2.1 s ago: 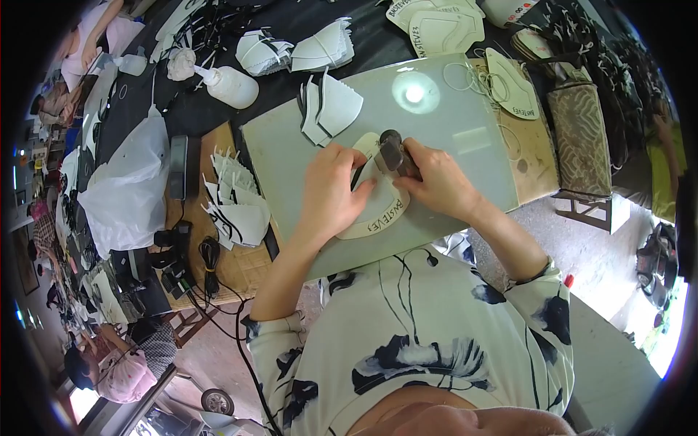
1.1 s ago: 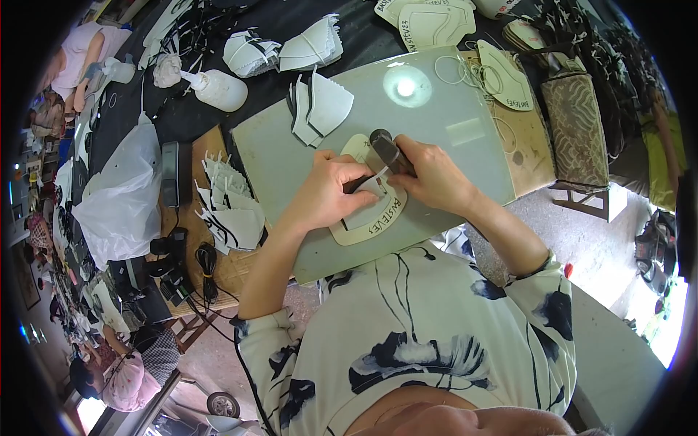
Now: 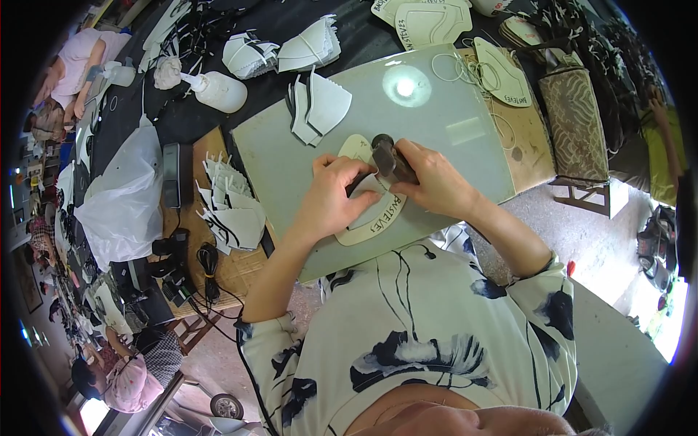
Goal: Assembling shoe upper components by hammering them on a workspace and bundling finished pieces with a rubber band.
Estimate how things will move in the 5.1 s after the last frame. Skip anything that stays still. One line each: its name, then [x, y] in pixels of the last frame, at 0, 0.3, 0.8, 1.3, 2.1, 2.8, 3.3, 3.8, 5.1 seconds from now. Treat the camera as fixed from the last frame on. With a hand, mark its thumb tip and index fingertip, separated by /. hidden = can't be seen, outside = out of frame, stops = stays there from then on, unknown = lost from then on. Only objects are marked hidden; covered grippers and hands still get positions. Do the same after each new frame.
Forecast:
hammer with wooden handle: [395, 165] [392, 167] [390, 166] [390, 170] [390, 174] [394, 168] [381, 175] [387, 165] [392, 155]
cream lettered template: [372, 207] [370, 207] [368, 210] [371, 216] [373, 221] [373, 199] [361, 189] [362, 192] [368, 195]
white shoe piece with black trim: [370, 190] [370, 189] [366, 196] [370, 206] [373, 216] [372, 191] [362, 186] [361, 193] [366, 194]
left hand: [375, 199]/[369, 178] [373, 198]/[370, 174] [353, 218]/[339, 192] [359, 230]/[343, 206] [365, 236]/[347, 210] [367, 231]/[382, 208] [356, 214]/[366, 197] [349, 188]/[343, 173] [352, 191]/[357, 176]
right hand: [398, 187]/[402, 160] [393, 194]/[399, 163] [391, 195]/[398, 162] [392, 195]/[398, 167] [393, 197]/[402, 172] [397, 190]/[405, 167] [388, 184]/[393, 171] [394, 174]/[400, 164] [398, 169]/[401, 156]

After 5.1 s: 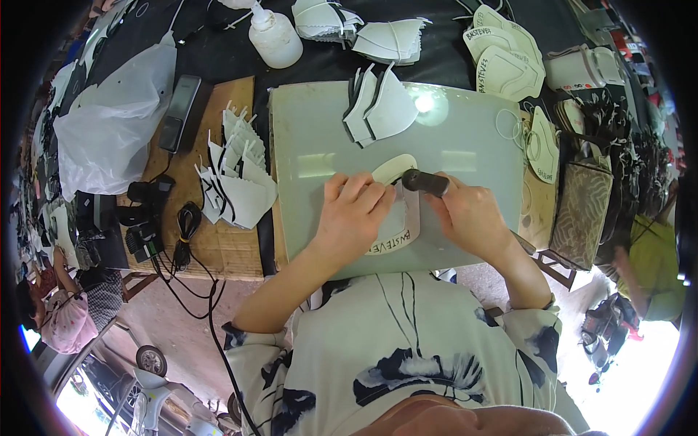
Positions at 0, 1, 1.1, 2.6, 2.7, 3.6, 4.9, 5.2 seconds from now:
hammer with wooden handle: [431, 184] [425, 176] [429, 174] [417, 181] [416, 179] [429, 176] [409, 187] [400, 192]
left hand: [378, 203]/[391, 192] [378, 203]/[389, 189] [378, 203]/[389, 189] [374, 211]/[385, 189] [373, 211]/[383, 189] [370, 203]/[377, 188] [366, 212]/[372, 200] [367, 215]/[374, 201]
right hand: [431, 200]/[439, 190] [429, 193]/[437, 182] [429, 190]/[437, 181] [416, 190]/[433, 184] [416, 189]/[433, 183] [417, 190]/[434, 183] [409, 199]/[424, 191] [403, 201]/[422, 195]

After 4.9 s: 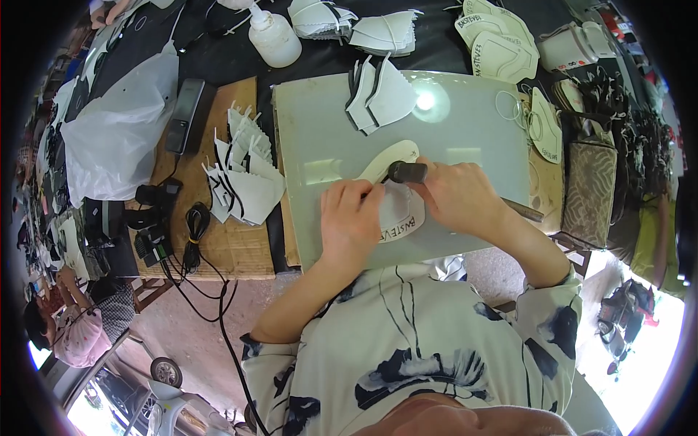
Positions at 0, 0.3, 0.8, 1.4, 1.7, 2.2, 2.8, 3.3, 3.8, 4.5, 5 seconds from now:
hammer with wooden handle: [414, 173] [406, 178] [417, 181] [409, 192] [406, 192] [399, 198] [397, 206] [394, 208] [376, 208] [407, 161] [427, 178]
cream lettered template: [395, 201] [396, 201] [396, 203] [396, 207] [395, 206] [392, 209] stops
white shoe piece with black trim: [394, 203] [395, 204] [396, 205] [396, 211] [395, 213] [389, 218] [386, 224] [385, 227] [380, 227] [388, 212] [395, 208]
left hand: [374, 201]/[379, 189] [375, 205]/[381, 189] [374, 213]/[379, 195] [372, 221]/[376, 199] [371, 221]/[375, 201] [365, 225]/[366, 208] [368, 232]/[362, 212] [367, 233]/[359, 215] [367, 229]/[354, 216] [366, 234]/[362, 212] [374, 216]/[380, 196]
right hand: [416, 185]/[430, 176] [410, 187]/[428, 180] [411, 185]/[426, 174] [415, 191]/[427, 180] [414, 199]/[423, 187] [406, 204]/[419, 191] [404, 209]/[416, 197] [402, 212]/[413, 200] [386, 216]/[401, 206] [397, 179]/[410, 170] [426, 186]/[437, 179]

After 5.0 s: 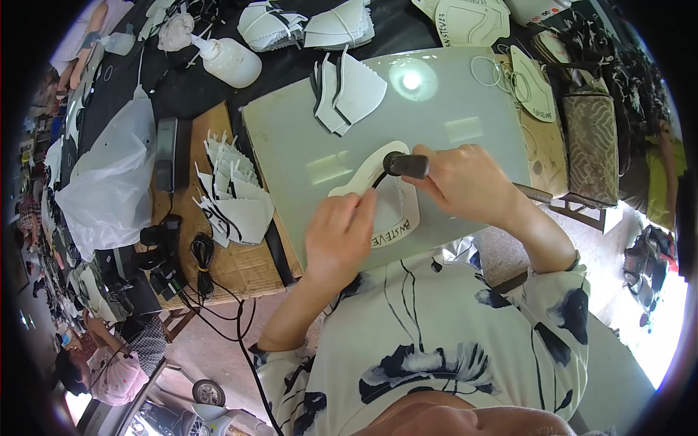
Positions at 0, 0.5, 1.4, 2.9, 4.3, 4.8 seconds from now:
hammer with wooden handle: [413, 166] [404, 166] [446, 136] [422, 152] [434, 147] [414, 147]
white shoe piece with black trim: [387, 203] [391, 205] [385, 199] [381, 209] [243, 219] [243, 219]
white shoe piece with black trim: [360, 89] [360, 89] [360, 89] [360, 89] [355, 82] [379, 194]
left hand: [368, 214]/[369, 194] [371, 209]/[378, 183] [366, 183]/[357, 171] [387, 202]/[397, 195] [361, 83]/[351, 68] [380, 200]/[369, 166]
right hand: [414, 175]/[424, 165] [408, 178]/[426, 166] [449, 144]/[455, 134] [420, 179]/[428, 155] [409, 168]/[424, 151] [409, 189]/[420, 154]

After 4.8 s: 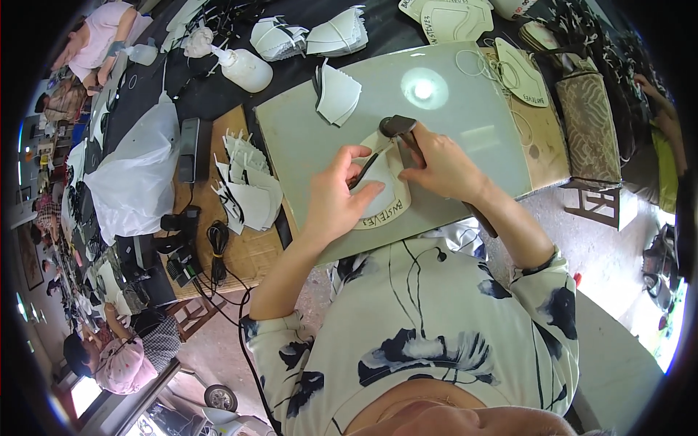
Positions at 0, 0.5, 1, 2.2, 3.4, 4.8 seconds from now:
hammer with wooden handle: [408, 137] [407, 136] [405, 147] [398, 153] [407, 151] [401, 160]
left hand: [378, 186]/[366, 155] [381, 184]/[366, 156] [380, 186]/[365, 160] [356, 200]/[343, 173] [369, 197]/[361, 192] [359, 206]/[348, 187]
right hand: [406, 176]/[415, 144] [406, 176]/[418, 146] [402, 190]/[414, 159] [397, 189]/[406, 154] [412, 184]/[417, 161] [404, 196]/[410, 162]

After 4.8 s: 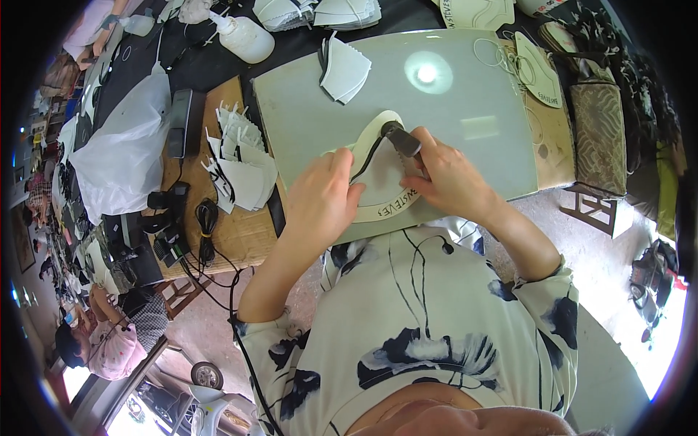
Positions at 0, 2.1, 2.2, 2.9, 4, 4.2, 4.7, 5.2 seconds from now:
hammer with wooden handle: [407, 144] [435, 146] [434, 146] [425, 148] stops
white shoe piece with black trim: [381, 174] [403, 176] stops
left hand: [358, 189]/[348, 168] [385, 164]/[396, 151] [385, 165]/[397, 152] [389, 170]/[397, 156] [392, 179]/[393, 158] [389, 178]/[392, 157] [386, 183]/[391, 160] [382, 186]/[385, 165]
right hand: [407, 181]/[416, 147] [440, 159]/[444, 148] [441, 159]/[443, 148] [432, 154]/[446, 146] [434, 159]/[441, 148] [434, 159]/[443, 152] [429, 159]/[436, 148] [426, 162]/[440, 153]

